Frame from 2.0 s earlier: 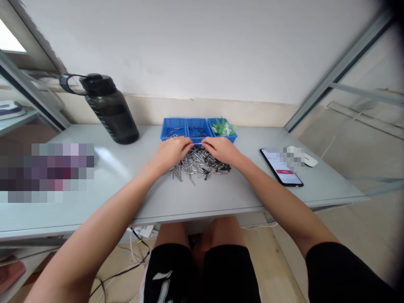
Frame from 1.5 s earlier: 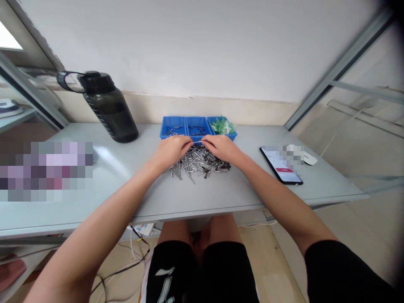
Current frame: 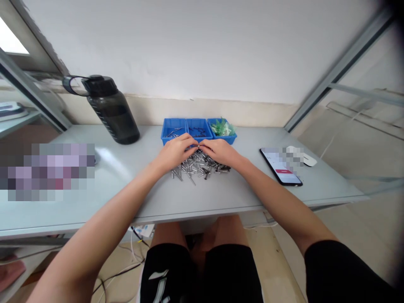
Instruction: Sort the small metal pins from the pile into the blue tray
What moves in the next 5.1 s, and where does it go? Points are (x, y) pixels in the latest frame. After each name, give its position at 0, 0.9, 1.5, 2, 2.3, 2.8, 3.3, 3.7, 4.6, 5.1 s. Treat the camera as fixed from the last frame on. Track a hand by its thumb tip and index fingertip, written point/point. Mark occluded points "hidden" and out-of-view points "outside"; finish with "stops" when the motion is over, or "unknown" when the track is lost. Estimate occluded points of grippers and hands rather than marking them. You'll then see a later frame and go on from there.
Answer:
right hand: (200, 148)/(198, 149) (199, 148)/(198, 149) (200, 149)/(199, 151) (201, 144)/(199, 141) (200, 145)/(199, 146) stops

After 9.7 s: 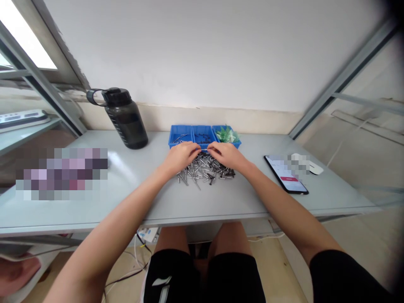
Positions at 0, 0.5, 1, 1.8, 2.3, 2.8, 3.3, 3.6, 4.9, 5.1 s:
small silver metal pin: (204, 150) (204, 150) (204, 152) (201, 148) (197, 143) hidden hidden hidden hidden hidden
left hand: (199, 152)/(200, 153) (200, 152)/(198, 155) (200, 151)/(198, 154) (195, 150)/(196, 147) (191, 146)/(191, 148) (187, 148)/(188, 147) (195, 165)/(195, 166) (194, 167)/(193, 168) (200, 155)/(202, 156) (201, 157)/(202, 158)
right hand: (209, 152)/(207, 152) (210, 151)/(209, 151) (212, 154)/(208, 154) (214, 154)/(208, 156) (211, 153)/(203, 152) (208, 157)/(202, 156) (206, 160)/(201, 160) stops

